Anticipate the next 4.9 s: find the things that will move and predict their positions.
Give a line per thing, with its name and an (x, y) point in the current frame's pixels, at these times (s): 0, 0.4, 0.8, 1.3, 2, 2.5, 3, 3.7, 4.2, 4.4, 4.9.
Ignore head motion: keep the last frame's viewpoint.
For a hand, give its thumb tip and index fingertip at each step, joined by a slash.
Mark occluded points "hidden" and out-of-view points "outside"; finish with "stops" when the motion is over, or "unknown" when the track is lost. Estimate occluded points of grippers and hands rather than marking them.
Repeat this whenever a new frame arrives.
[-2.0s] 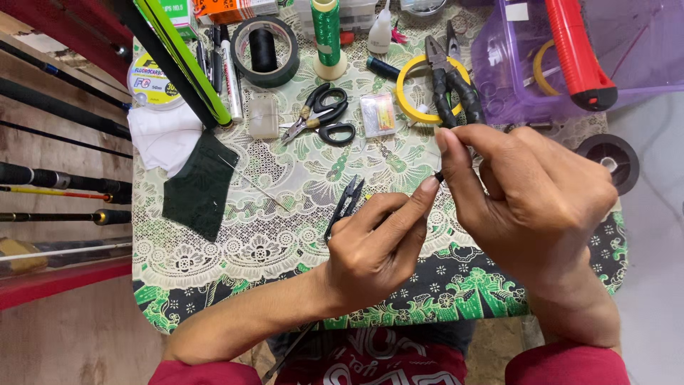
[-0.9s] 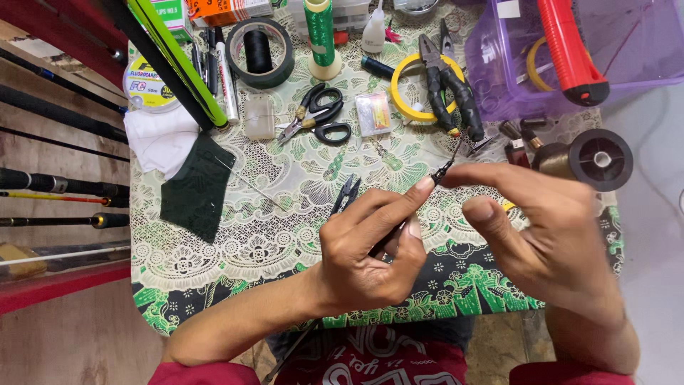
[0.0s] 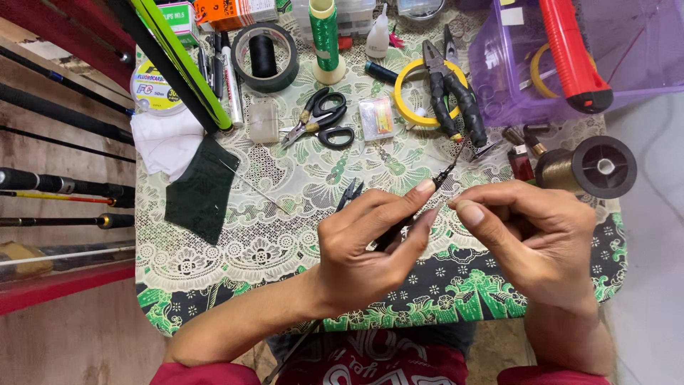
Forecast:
thin black fishing rod tip section: (439, 180) (444, 187) (445, 194) (447, 197) (444, 204) (447, 198) (445, 199) (446, 200) (452, 193) stops
left hand: (433, 215)/(425, 186) (436, 220)/(434, 190) (434, 223)/(440, 188) (430, 223)/(445, 188) (446, 231)/(428, 224) (432, 221)/(447, 217) (436, 222)/(438, 220) (441, 225)/(432, 194) (441, 221)/(440, 196) (442, 225)/(443, 198) (445, 227)/(446, 202)
right hand: (464, 205)/(461, 203) (468, 205)/(457, 194) (474, 207)/(468, 181) (471, 209)/(458, 174) (471, 208)/(463, 172) (473, 207)/(465, 177) (476, 208)/(471, 174) (476, 208)/(467, 183) (477, 205)/(467, 180) stops

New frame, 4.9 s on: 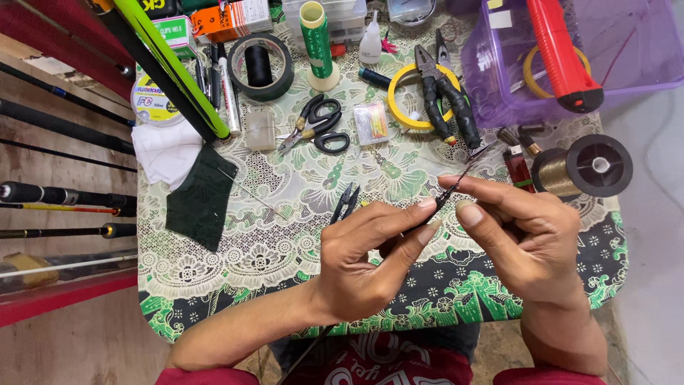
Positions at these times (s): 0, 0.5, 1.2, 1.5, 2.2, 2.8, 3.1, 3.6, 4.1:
thin black fishing rod tip section: (440, 200) (436, 195) (439, 199) (438, 200) (438, 201) (428, 253) (429, 264) (417, 276) (420, 272)
left hand: (431, 230)/(430, 206) (427, 225)/(425, 201) (430, 229)/(428, 205) (431, 229)/(431, 206) (430, 226)/(431, 206) (422, 281)/(422, 261) (423, 294)/(423, 275) (410, 299)/(409, 284) (413, 294)/(411, 284)
right hand: (461, 210)/(451, 182) (454, 206)/(442, 181) (461, 209)/(459, 212) (460, 206)/(458, 212) (507, 161)/(511, 174) (501, 237)/(464, 190) (533, 276)/(509, 254) (476, 253)/(457, 244) (460, 223)/(462, 223)

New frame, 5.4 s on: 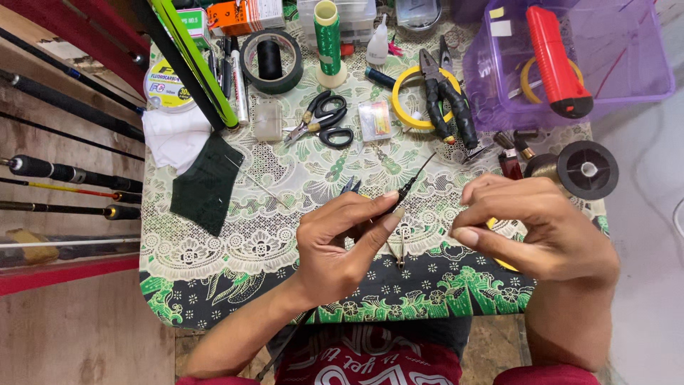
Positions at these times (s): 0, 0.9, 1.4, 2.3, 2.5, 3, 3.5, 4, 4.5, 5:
thin black fishing rod tip section: (402, 194) (400, 186) (394, 185) (384, 186) (384, 186) (384, 185) (385, 183) (383, 187) (394, 193) (416, 196)
left hand: (395, 220)/(394, 199) (395, 208)/(398, 189) (390, 205)/(393, 187) (380, 212)/(376, 192) (381, 212)/(377, 191) (380, 212)/(377, 191) (379, 208)/(377, 192) (379, 214)/(375, 193) (390, 218)/(391, 191) (400, 220)/(415, 191)
right hand: (458, 237)/(455, 237) (423, 212)/(411, 184) (431, 212)/(420, 207) (439, 211)/(429, 214) (439, 216)/(432, 214) (434, 230)/(435, 228) (437, 235)/(436, 235) (446, 218)/(445, 214) (463, 217)/(464, 209) (481, 218)/(482, 209)

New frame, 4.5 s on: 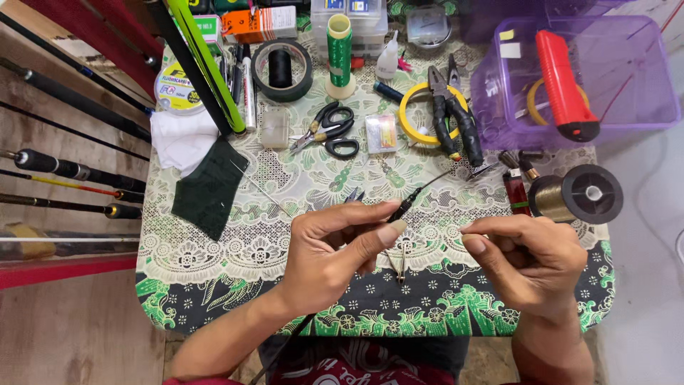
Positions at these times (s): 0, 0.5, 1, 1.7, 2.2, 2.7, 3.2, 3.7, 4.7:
thin black fishing rod tip section: (401, 210) (423, 214) (413, 214) (416, 214) (421, 213) (417, 216) (415, 214) (419, 213) (424, 219)
left hand: (395, 235)/(398, 207) (406, 238)/(421, 209) (420, 237)/(407, 226) (419, 235)/(412, 227) (416, 236)/(419, 232) (421, 246)/(414, 227) (417, 237)/(399, 228) (413, 234)/(408, 232) (417, 239)/(415, 234)
right hand: (468, 236)/(469, 228) (487, 238)/(487, 230) (484, 235)/(487, 227) (484, 237)/(490, 227) (482, 235)/(485, 227) (473, 236)/(479, 228) stops

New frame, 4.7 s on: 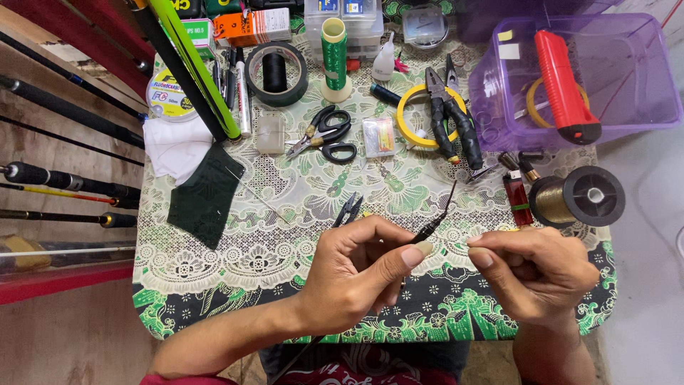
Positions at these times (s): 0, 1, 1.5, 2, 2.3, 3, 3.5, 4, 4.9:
thin black fishing rod tip section: (423, 233) (422, 233) (418, 237) (422, 239) (421, 240) (430, 222) (419, 213) stops
left hand: (416, 255)/(414, 249) (419, 253)/(414, 245) (426, 260)/(409, 247) (424, 261)/(425, 250) (427, 260)/(414, 226) (416, 248)/(419, 228) (408, 240)/(407, 219) stops
right hand: (475, 249)/(480, 238) (471, 247)/(477, 237) (472, 248)/(477, 237) (468, 250)/(471, 239) (469, 249)/(473, 238) (458, 244)/(462, 236) (499, 197)/(463, 163) (460, 232)/(441, 208) (456, 218)/(445, 217)

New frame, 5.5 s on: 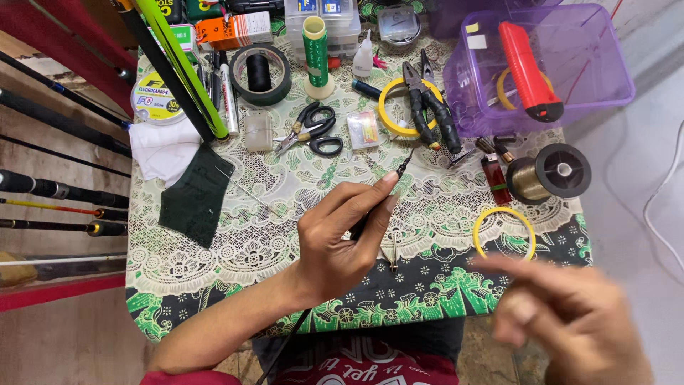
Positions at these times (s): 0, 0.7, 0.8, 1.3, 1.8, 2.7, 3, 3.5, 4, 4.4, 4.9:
thin black fishing rod tip section: (400, 171) (400, 170) (400, 170) (408, 176) (410, 177) (413, 183) (411, 183) (413, 182) (412, 185) (405, 192) (407, 194)
left hand: (394, 200)/(392, 178) (392, 197)/(391, 173) (394, 198)/(392, 175) (401, 208)/(397, 183) (399, 203)/(397, 180) (406, 210)/(405, 185) (405, 210)/(403, 184) (407, 209)/(405, 186) (407, 211)/(405, 184) (408, 213)/(398, 175) (409, 213)/(397, 209)
right hand: (510, 303)/(479, 259) (435, 273)/(433, 221) (431, 261)/(425, 205) (450, 196)/(409, 172) (434, 181)/(427, 186) (438, 199)/(443, 159) (446, 198)/(450, 162) stops

